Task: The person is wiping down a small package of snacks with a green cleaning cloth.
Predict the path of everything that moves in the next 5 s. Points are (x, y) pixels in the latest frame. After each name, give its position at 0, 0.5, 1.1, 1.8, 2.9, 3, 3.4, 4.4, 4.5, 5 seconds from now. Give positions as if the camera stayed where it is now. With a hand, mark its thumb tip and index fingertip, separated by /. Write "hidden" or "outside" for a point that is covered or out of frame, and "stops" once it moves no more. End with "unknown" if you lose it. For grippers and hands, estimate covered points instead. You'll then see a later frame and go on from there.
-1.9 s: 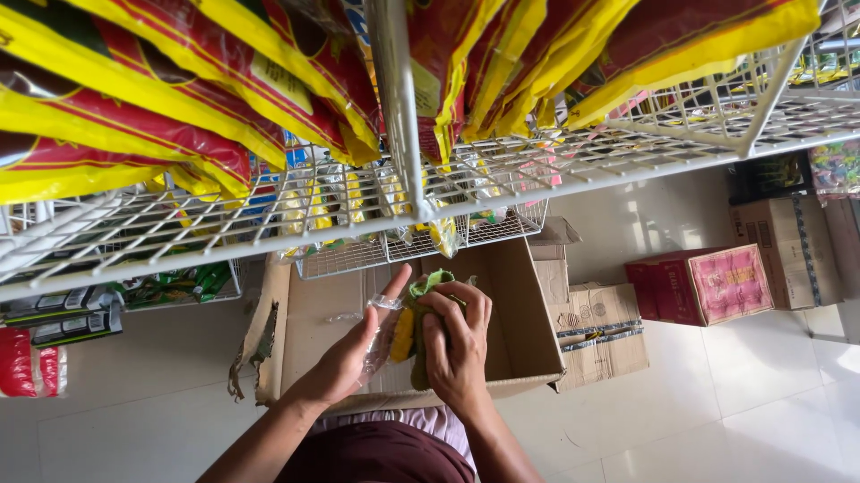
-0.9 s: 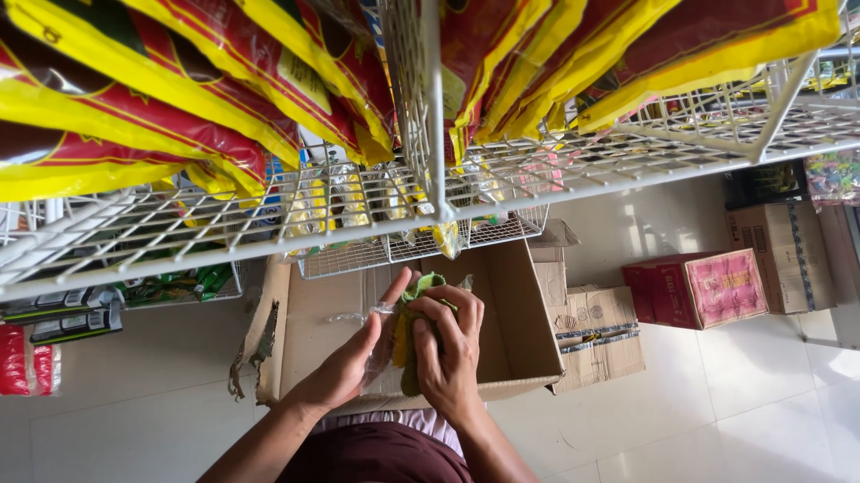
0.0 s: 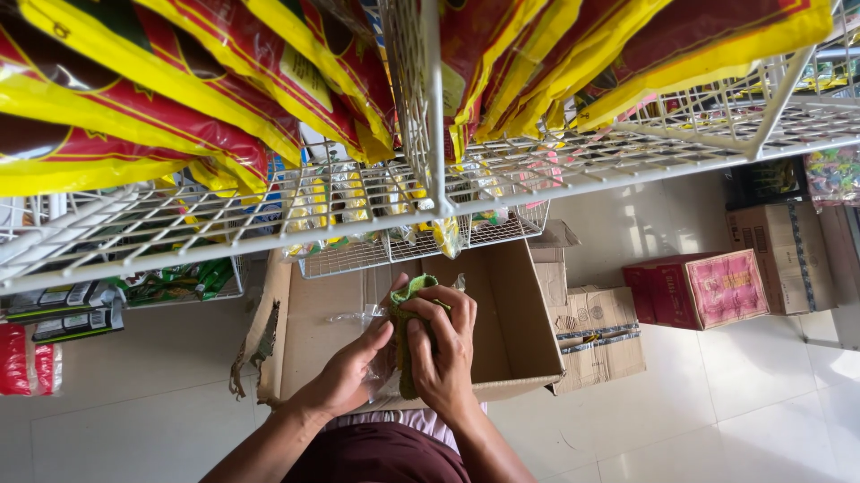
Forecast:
green and yellow clear plastic packet: (392, 335) (392, 335) (413, 314) (429, 296) (422, 303) (422, 302) (412, 299) (402, 323) (410, 334) (416, 340)
green cleaning cloth: (408, 315) (408, 315) (441, 314) (426, 343) (452, 359) (456, 353) (390, 330) (410, 302) (435, 303) (468, 318)
left hand: (392, 329)/(410, 281) (387, 322)/(410, 280) (360, 295)/(388, 251) (365, 292)/(386, 248) (370, 301)/(392, 255) (373, 304)/(398, 258) (354, 302)/(384, 259) (362, 306)/(400, 269) (364, 311)/(403, 271) (366, 323)/(401, 280)
right hand: (411, 326)/(403, 308) (411, 325)/(404, 307) (441, 326)/(445, 302) (412, 360)/(414, 348) (449, 360)/(441, 341) (459, 351)/(453, 330) (380, 366)/(382, 331) (404, 333)/(406, 301) (439, 312)/(437, 284) (469, 296)/(482, 262)

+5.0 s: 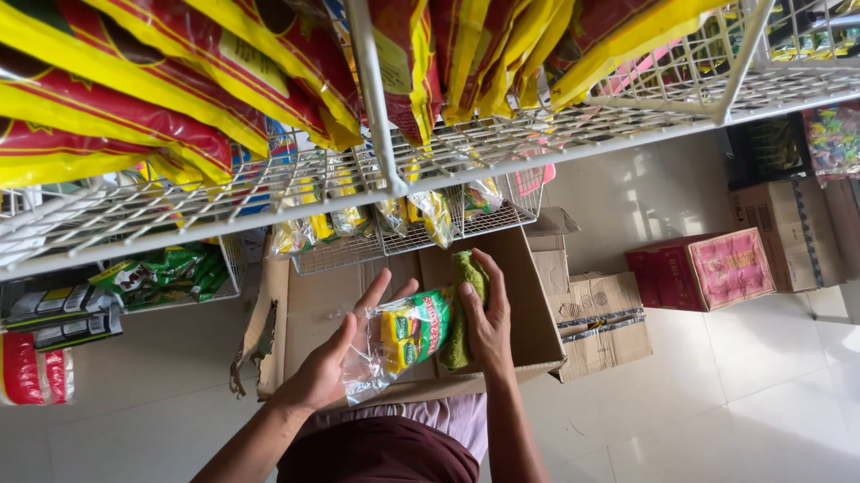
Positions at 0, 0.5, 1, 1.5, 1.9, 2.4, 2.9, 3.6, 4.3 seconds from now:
green and yellow clear plastic packet: (408, 331) (406, 315) (394, 303) (401, 315) (398, 315) (390, 327) (405, 319) (402, 331) (405, 316)
green cleaning cloth: (462, 309) (477, 308) (431, 334) (434, 323) (432, 336) (435, 336) (434, 337) (435, 342) (464, 318)
left hand: (356, 316)/(391, 273) (371, 290)/(394, 292) (375, 307)/(388, 297) (393, 322)/(397, 309) (394, 320)/(393, 310) (387, 322)/(393, 309) (390, 328)/(394, 322) (406, 348)/(406, 345) (399, 352)/(396, 344)
right hand: (462, 287)/(474, 253) (468, 294)/(489, 261) (433, 322)/(430, 296) (425, 310)/(427, 295) (410, 342)/(420, 314) (414, 328)/(420, 319) (449, 336)/(444, 289) (409, 360)/(421, 328) (437, 329)/(448, 307)

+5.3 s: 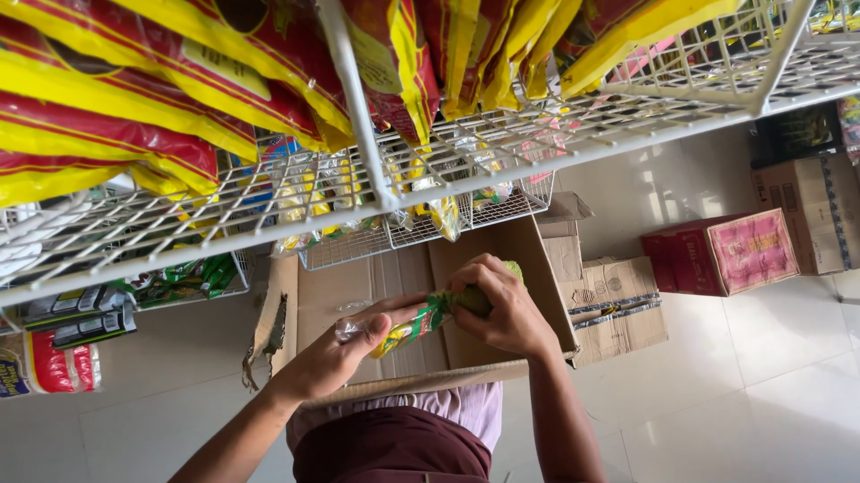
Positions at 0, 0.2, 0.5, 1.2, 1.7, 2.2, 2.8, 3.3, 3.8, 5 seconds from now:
green and yellow clear plastic packet: (407, 325) (411, 324) (408, 318) (411, 314) (409, 310) (424, 281) (418, 277) (431, 288) (424, 289) (432, 298)
green cleaning cloth: (478, 295) (493, 281) (504, 271) (448, 271) (420, 294) (411, 292) (422, 297) (436, 315) (462, 309) (452, 303)
left hand: (385, 319)/(430, 308) (371, 321)/(417, 314) (352, 305)/(395, 294) (363, 302)/(411, 280) (363, 303)/(413, 293) (361, 291)/(399, 285) (353, 279)/(400, 268) (359, 286)/(406, 280) (374, 310)/(396, 266) (440, 308)/(451, 299)
right hand: (456, 313)/(453, 287) (470, 300)/(468, 273) (484, 278)/(489, 257) (450, 288)/(442, 267) (422, 311)/(418, 292) (399, 322)/(401, 294) (407, 336)/(413, 293) (420, 330)/(416, 318) (454, 310)/(464, 282) (448, 333)/(456, 280)

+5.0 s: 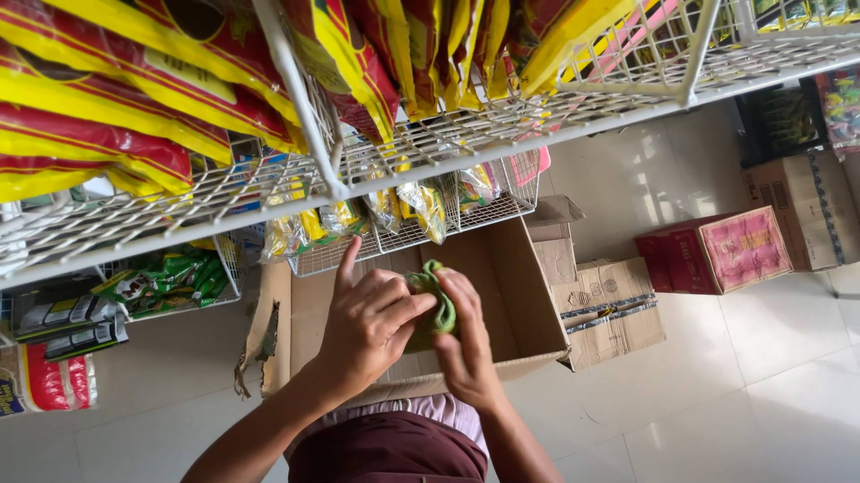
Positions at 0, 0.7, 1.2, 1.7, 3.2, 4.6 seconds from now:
green and yellow clear plastic packet: (415, 298) (413, 298) (411, 303) (419, 303) (409, 302) (441, 310)
green cleaning cloth: (435, 302) (444, 316) (439, 322) (444, 319) (449, 314) (511, 305)
left hand: (424, 308)/(434, 298) (412, 315)/(417, 310) (411, 320)/(416, 316) (421, 313)/(417, 309) (405, 310)/(403, 306) (389, 286)/(439, 259)
right hand: (432, 332)/(438, 280) (439, 333)/(440, 297) (431, 335)/(430, 302) (427, 319)/(431, 301) (435, 319)/(443, 299) (500, 299)/(496, 276)

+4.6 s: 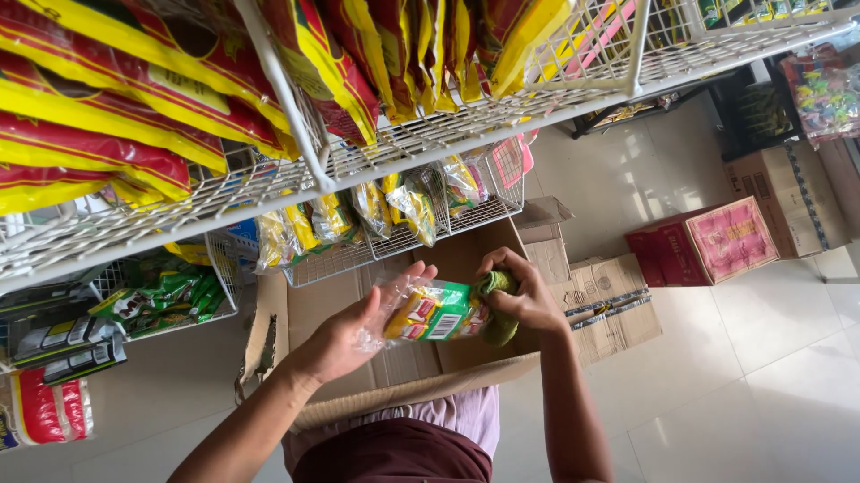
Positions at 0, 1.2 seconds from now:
green cleaning cloth: (499, 303) (423, 274)
left hand: (375, 289)/(423, 261) (406, 303)/(437, 280)
right hand: (488, 298)/(482, 276) (428, 296)/(433, 251)

